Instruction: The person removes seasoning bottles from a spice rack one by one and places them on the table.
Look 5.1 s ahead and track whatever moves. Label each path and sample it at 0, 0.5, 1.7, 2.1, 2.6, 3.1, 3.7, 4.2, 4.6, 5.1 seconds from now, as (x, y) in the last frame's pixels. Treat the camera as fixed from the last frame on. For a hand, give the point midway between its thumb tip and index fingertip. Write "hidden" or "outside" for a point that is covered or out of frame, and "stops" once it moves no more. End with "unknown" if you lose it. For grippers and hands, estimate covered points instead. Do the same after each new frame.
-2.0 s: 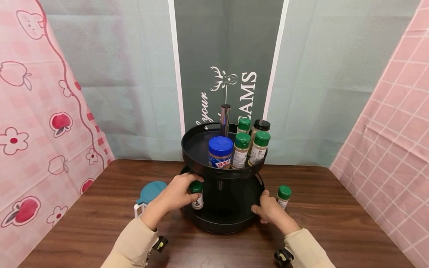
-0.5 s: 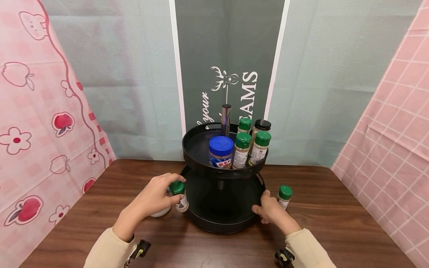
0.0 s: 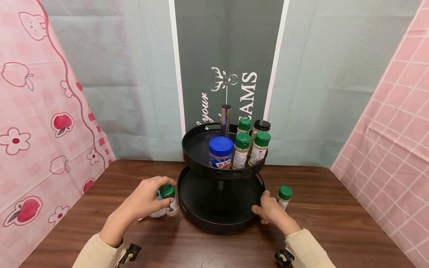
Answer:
green-capped spice bottle: (170, 200) (160, 206) (141, 223) (140, 224) (141, 222) (136, 226) stops
left hand: (177, 195) (168, 200) (149, 218) (147, 221) (148, 220) (156, 211) (172, 207) (175, 199) (180, 199) (184, 196)

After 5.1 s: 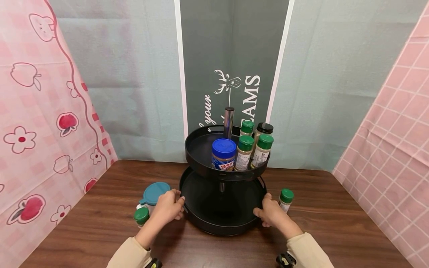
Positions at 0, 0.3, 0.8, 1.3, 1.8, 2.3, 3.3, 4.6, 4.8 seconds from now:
right hand: (269, 204) (269, 204) (269, 204) (269, 204) (269, 204) (269, 203) (266, 204) (277, 181) (277, 176)

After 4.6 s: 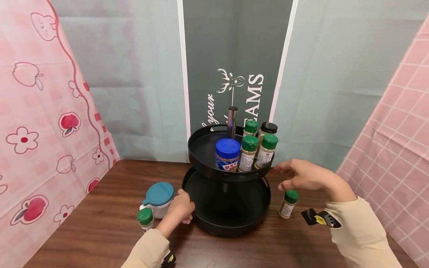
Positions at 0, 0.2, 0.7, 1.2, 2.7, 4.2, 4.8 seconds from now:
green-capped yellow spice bottle: (266, 152) (266, 152) (266, 152) (266, 152) (264, 153) (276, 148) (292, 158)
right hand: (281, 182) (282, 177) (284, 161) (283, 145) (267, 147) (281, 142) (295, 154)

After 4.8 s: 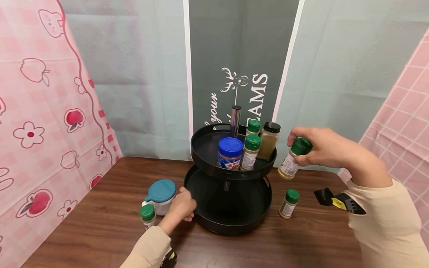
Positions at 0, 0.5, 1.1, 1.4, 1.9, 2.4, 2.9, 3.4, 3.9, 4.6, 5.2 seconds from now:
green-capped yellow spice bottle: (294, 159) (295, 171) (296, 185) (298, 191) (297, 203) (296, 210) (294, 215) (293, 221) stops
right hand: (297, 154) (301, 166) (300, 181) (303, 188) (303, 200) (302, 207) (301, 213) (299, 218) (300, 221) (302, 222) (301, 213)

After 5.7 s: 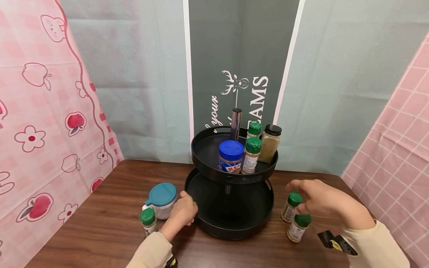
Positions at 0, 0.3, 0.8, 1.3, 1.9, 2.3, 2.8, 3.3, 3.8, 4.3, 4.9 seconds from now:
right hand: (297, 205) (298, 198) (286, 186) (282, 180) (277, 166) (270, 153) (257, 147) (252, 148) (252, 148) (259, 140) (261, 139)

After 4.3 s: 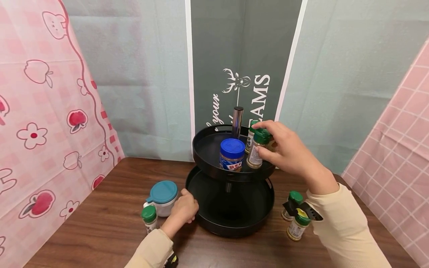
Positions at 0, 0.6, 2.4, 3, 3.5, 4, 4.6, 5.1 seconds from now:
green-capped beige spice bottle: (258, 149) (259, 149) (302, 165) (309, 174) (314, 181) (316, 189) (319, 195) (319, 203)
right hand: (260, 138) (262, 138) (307, 159) (314, 171) (319, 176) (321, 187) (324, 193) (324, 201)

